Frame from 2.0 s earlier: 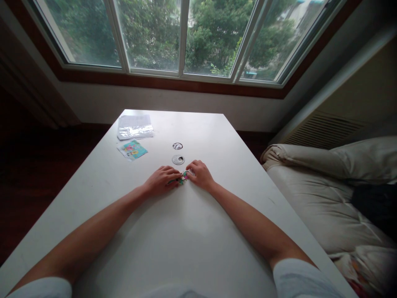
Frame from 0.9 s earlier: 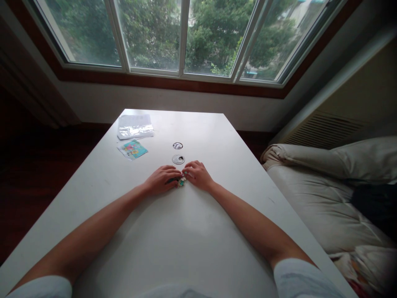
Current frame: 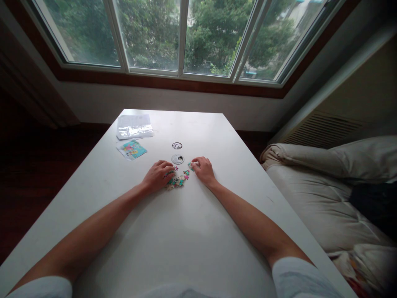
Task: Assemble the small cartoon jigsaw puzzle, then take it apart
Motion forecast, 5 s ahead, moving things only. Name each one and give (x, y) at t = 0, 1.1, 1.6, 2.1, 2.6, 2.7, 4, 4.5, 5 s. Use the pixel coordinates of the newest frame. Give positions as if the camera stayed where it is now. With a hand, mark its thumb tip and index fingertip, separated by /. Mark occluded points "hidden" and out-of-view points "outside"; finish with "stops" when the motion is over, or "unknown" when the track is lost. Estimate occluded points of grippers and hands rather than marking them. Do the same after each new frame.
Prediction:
left hand: (174, 174)/(177, 170) (174, 178)/(180, 172) (176, 179)/(181, 171) (175, 178)/(179, 175) (175, 178)/(179, 170) (175, 177)/(179, 169) (171, 176)/(178, 173) (172, 175)/(176, 175) (174, 179)/(180, 178)
right hand: (193, 163)/(192, 163) (185, 174)/(186, 171) (190, 167)/(188, 165) (191, 171)/(188, 173) (189, 170)/(187, 169) (189, 170)/(186, 168) (183, 178)/(181, 178) (183, 179)/(179, 177) (184, 176)/(179, 173)

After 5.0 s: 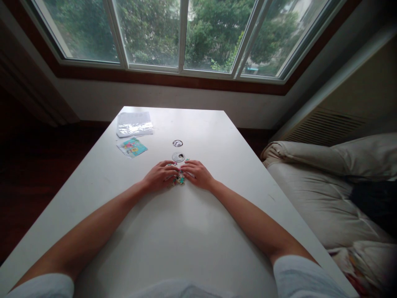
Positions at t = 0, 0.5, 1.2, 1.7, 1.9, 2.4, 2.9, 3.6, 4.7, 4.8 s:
left hand: (175, 177)/(181, 176) (173, 174)/(179, 168) (176, 179)/(179, 176) (176, 177)/(181, 174) (176, 175)/(180, 172) (173, 173)/(179, 168) (174, 175)/(178, 174) (166, 165)/(168, 167) (168, 168)/(170, 169) (169, 169)/(171, 169)
right hand: (184, 174)/(179, 171) (188, 170)/(184, 167) (188, 169)/(186, 168) (190, 166)/(188, 167) (184, 173)/(182, 171) (188, 168)/(187, 167) (185, 173)/(183, 172) (184, 174)/(182, 173) (186, 173)/(182, 171) (184, 176)/(182, 175)

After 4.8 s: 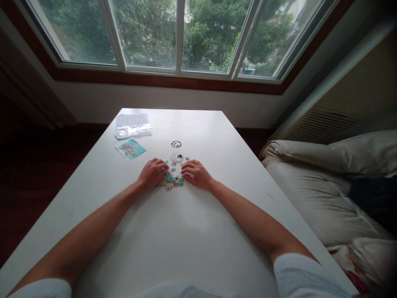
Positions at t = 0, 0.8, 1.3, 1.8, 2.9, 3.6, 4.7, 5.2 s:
left hand: (167, 170)/(170, 170) (176, 184)/(178, 180) (177, 181)/(177, 181) (175, 175)/(179, 173) (158, 162)/(159, 162) (167, 169)/(169, 170) (172, 181)/(173, 177) (170, 172)/(169, 175)
right hand: (183, 176)/(181, 176) (184, 174)/(183, 173) (180, 185)/(180, 179) (182, 175)/(181, 169) (182, 178)/(178, 174) (182, 176)/(176, 172) (182, 179)/(185, 177) (187, 169)/(186, 170)

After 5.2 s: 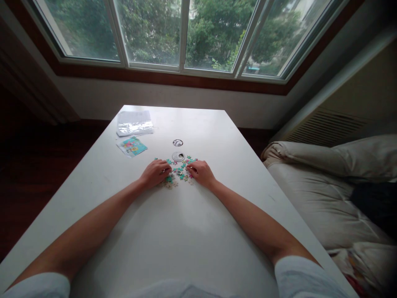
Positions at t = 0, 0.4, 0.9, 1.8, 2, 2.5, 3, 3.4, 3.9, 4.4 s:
left hand: (171, 170)/(170, 173) (168, 167)/(171, 166) (173, 173)/(176, 173) (175, 181)/(182, 175) (176, 182)/(181, 178) (170, 172)/(171, 173) (169, 173)/(171, 174) (171, 171)/(172, 172) (171, 173)/(171, 175) (173, 176)/(174, 174)
right hand: (188, 168)/(187, 169) (182, 178)/(181, 172) (182, 175)/(184, 175) (187, 175)/(186, 174) (187, 174)/(186, 174) (190, 185)/(193, 183) (200, 172)/(201, 175) (191, 175)/(194, 177) (178, 190)/(178, 185) (185, 175)/(186, 176)

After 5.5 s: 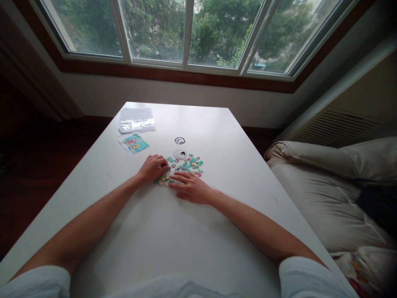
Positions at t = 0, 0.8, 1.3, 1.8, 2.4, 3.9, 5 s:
left hand: (169, 167)/(167, 168) (172, 169)/(171, 171) (172, 171)/(170, 170) (173, 173)/(171, 173) (172, 172)/(171, 173) (172, 176)/(174, 175) (173, 174)/(175, 175)
right hand: (176, 195)/(169, 187) (182, 178)/(182, 177) (181, 181)/(178, 175) (182, 178)/(181, 174) (183, 179)/(179, 171) (187, 171)/(184, 173) (185, 172)/(181, 174)

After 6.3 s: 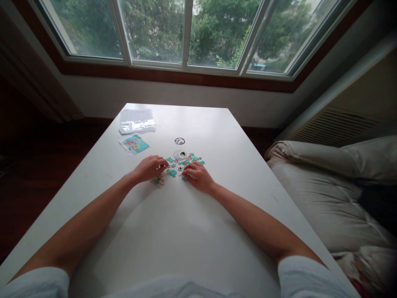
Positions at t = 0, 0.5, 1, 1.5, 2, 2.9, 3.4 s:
left hand: (165, 167)/(168, 168) (160, 177)/(161, 176) (161, 170)/(164, 171) (161, 174)/(160, 173) (162, 178)/(161, 178) (159, 171)/(156, 173) (152, 179)/(150, 179)
right hand: (184, 175)/(183, 176) (185, 176)/(183, 177) (184, 175)/(183, 177) (181, 184)/(176, 180) (178, 190)/(175, 188) (180, 186)/(177, 185) (180, 186)/(178, 186)

